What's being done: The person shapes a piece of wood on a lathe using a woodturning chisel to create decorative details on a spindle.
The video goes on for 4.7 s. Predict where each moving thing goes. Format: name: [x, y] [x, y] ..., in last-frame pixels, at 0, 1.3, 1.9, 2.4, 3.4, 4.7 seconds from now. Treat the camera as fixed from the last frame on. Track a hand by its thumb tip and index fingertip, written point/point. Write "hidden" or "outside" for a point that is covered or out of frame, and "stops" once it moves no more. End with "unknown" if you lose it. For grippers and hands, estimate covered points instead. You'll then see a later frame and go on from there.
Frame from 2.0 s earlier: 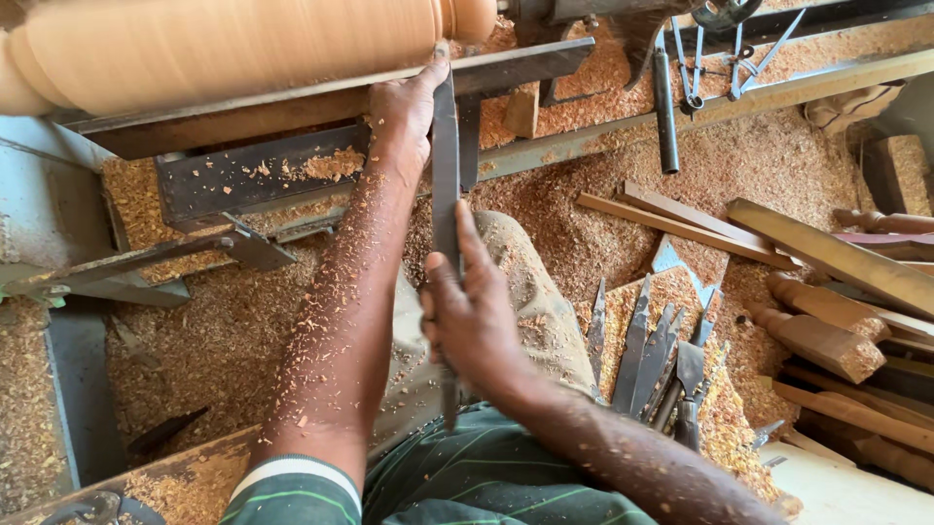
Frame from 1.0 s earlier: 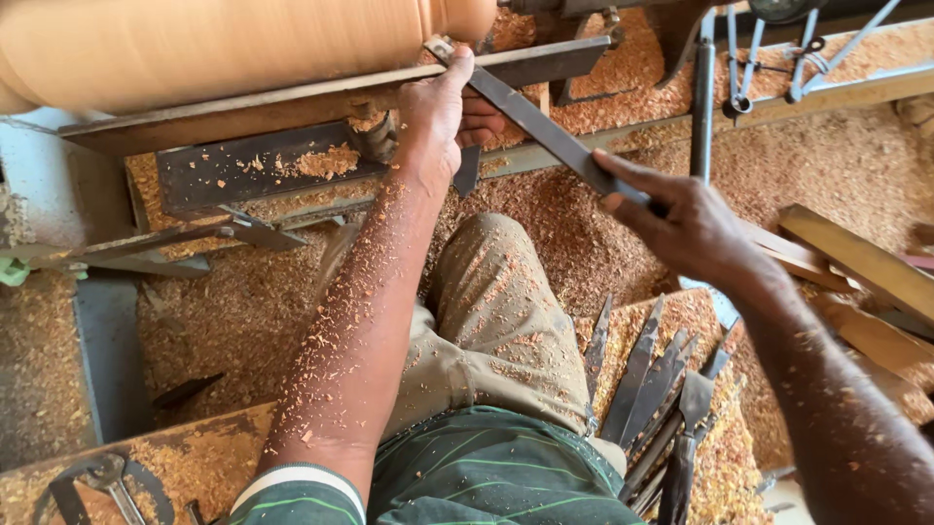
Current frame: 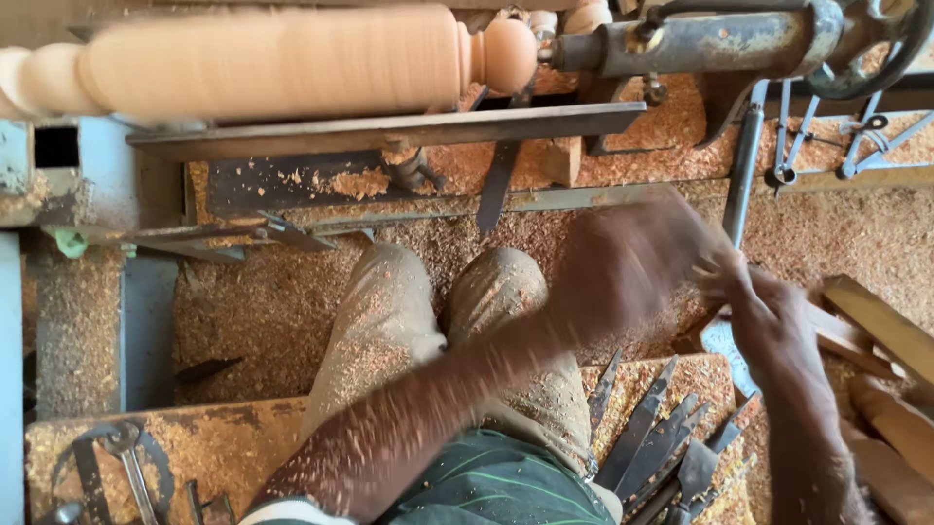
flat steel chisel with pointed tip: [636, 426] [567, 246] [555, 243] [538, 255] [497, 254] [565, 241]
left hand: [701, 245]/[713, 242] [458, 96]/[500, 109] [462, 93]/[497, 110] [466, 90]/[490, 107] [484, 80]/[501, 88] [481, 84]/[511, 97]
right hand: [729, 268]/[720, 268] [610, 299]/[595, 241] [608, 306]/[591, 245] [568, 327]/[571, 266] [449, 324]/[485, 265] [561, 314]/[569, 254]

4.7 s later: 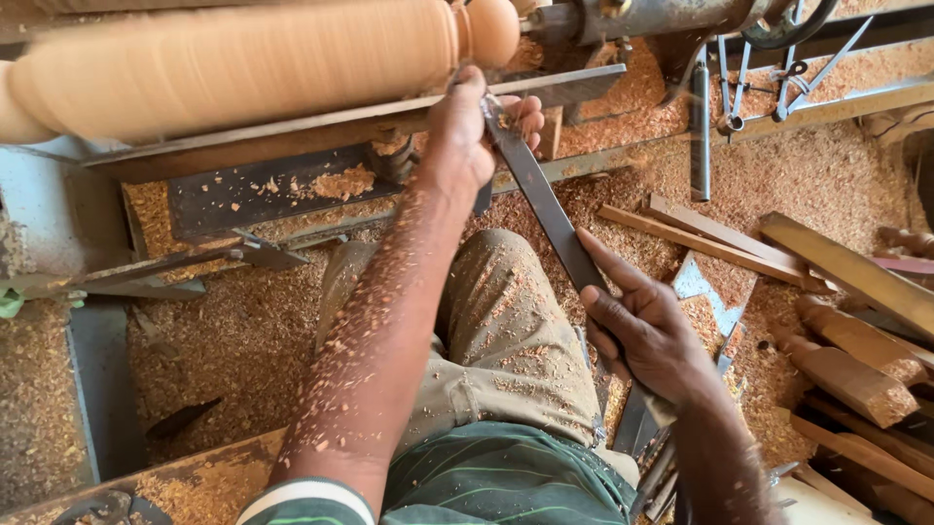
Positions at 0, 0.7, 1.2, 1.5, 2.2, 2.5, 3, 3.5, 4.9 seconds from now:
flat steel chisel with pointed tip: [558, 226] [571, 211] [573, 207] [570, 206] [537, 242] [515, 248] [518, 272] [635, 321] hidden
left hand: [468, 72]/[496, 84] [462, 84]/[492, 106] [464, 84]/[491, 102] [468, 84]/[495, 103] [458, 80]/[476, 94] [460, 75]/[496, 102] [473, 72]/[511, 114] [639, 247]/[623, 259] [529, 130]/[548, 169]
right hand: [586, 296]/[580, 236] [631, 281]/[608, 228] [639, 280]/[606, 225] [631, 280]/[605, 227] [571, 314]/[565, 254] [532, 314]/[536, 251] [520, 330]/[527, 267] [658, 392]/[643, 429] [663, 316]/[618, 292]

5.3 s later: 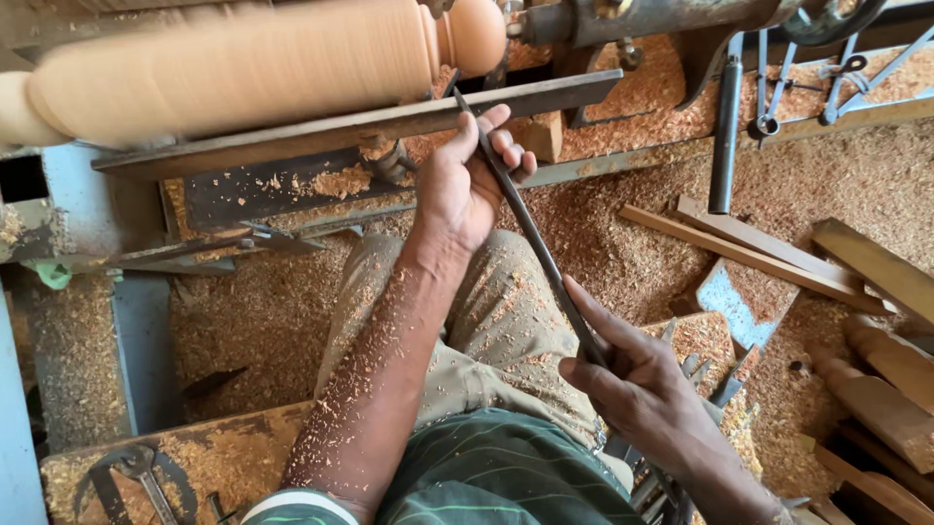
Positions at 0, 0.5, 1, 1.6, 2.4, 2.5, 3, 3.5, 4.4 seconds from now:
flat steel skew chisel: [552, 270] [568, 265] [573, 258] [579, 256] [579, 251] [579, 249] [578, 242] [562, 240] [460, 251]
left hand: [460, 115]/[504, 111] [445, 106]/[478, 117] [447, 107]/[461, 117] [457, 107]/[468, 114] [455, 111]/[466, 114] [455, 108]/[465, 113] [457, 112]/[468, 115] [476, 99]/[490, 108] [461, 57]/[470, 68]
right hand: [561, 368]/[568, 283] [588, 360]/[581, 275] [601, 357]/[596, 268] [607, 360]/[599, 273] [618, 365]/[617, 282] [619, 356]/[617, 281] [631, 356]/[614, 272] [580, 343]/[577, 248] [435, 322]/[472, 258]

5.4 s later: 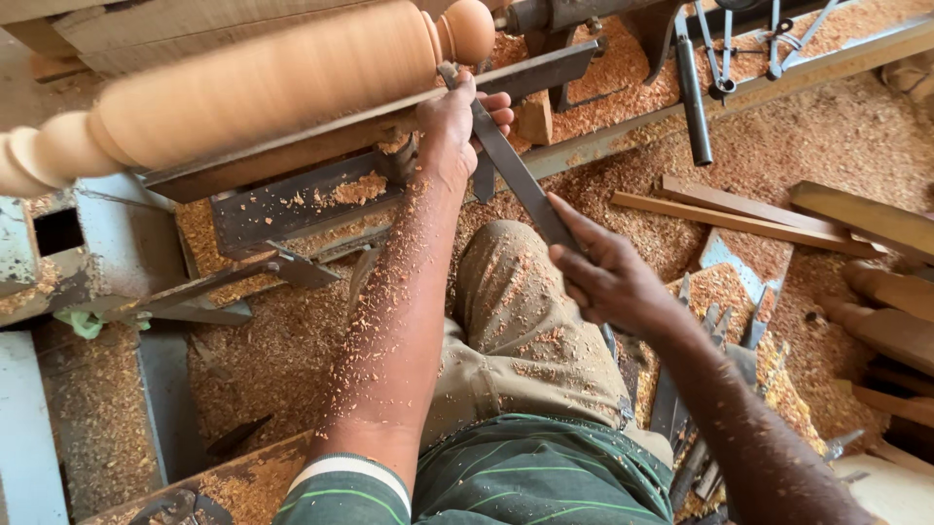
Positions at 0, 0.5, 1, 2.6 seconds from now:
flat steel skew chisel: [536, 201] [645, 255] hidden hidden
left hand: [465, 70]/[479, 87] [513, 73]/[511, 36] [474, 27]/[481, 23] outside
right hand: [556, 253]/[554, 194] [684, 305]/[689, 346] [682, 361]/[689, 365] [440, 143]/[415, 91]

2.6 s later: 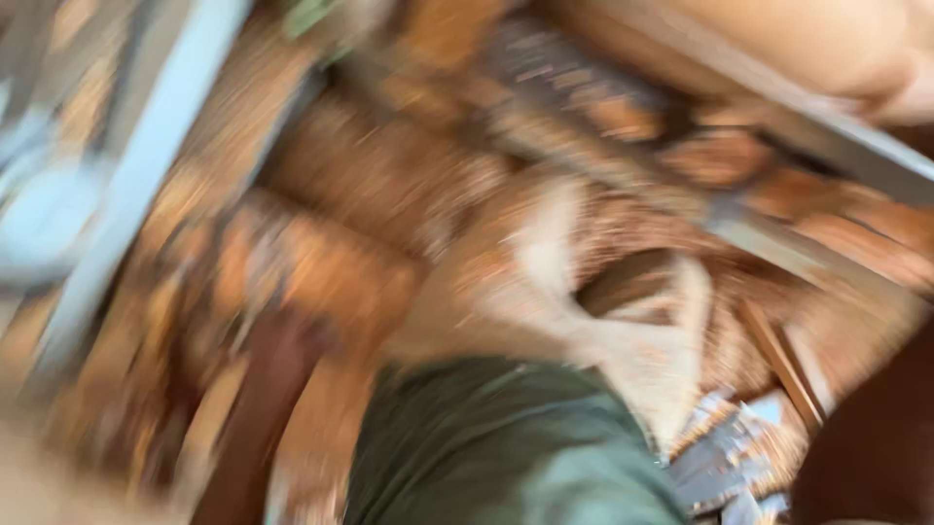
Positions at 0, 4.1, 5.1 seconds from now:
small piece of sandpaper: hidden [929, 104] outside
left hand: [326, 326]/[318, 327] outside unknown
right hand: [788, 154]/[832, 90] [926, 118]/outside [931, 156]/outside

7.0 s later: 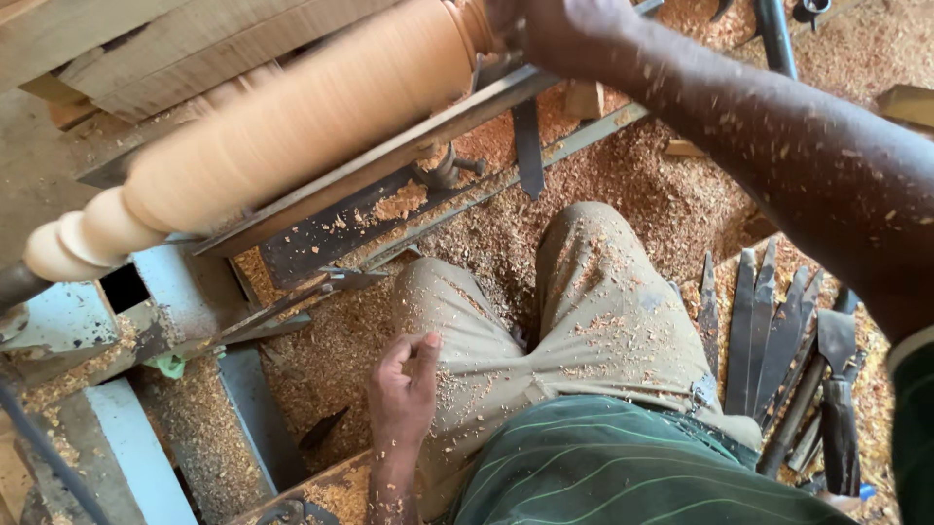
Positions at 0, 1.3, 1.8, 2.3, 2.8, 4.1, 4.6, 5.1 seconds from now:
small piece of sandpaper: [504, 17] [550, 241] [537, 126] [479, 42] [487, 50] [483, 52] [480, 58] [487, 51]
left hand: [435, 334]/[440, 349] [533, 266]/[529, 237] [484, 271]/[468, 243] [424, 374]/[428, 368] [410, 356]/[416, 347] [424, 361]/[431, 353] [427, 368]/[433, 360] [415, 369]/[422, 360]
right hand: [507, 41]/[515, 33] [535, 269]/[549, 237] [528, 139]/[521, 130] [480, 45]/[493, 58] [489, 48]/[490, 48] [490, 53]/[497, 58] [486, 59]/[503, 61] [500, 46]/[515, 66]

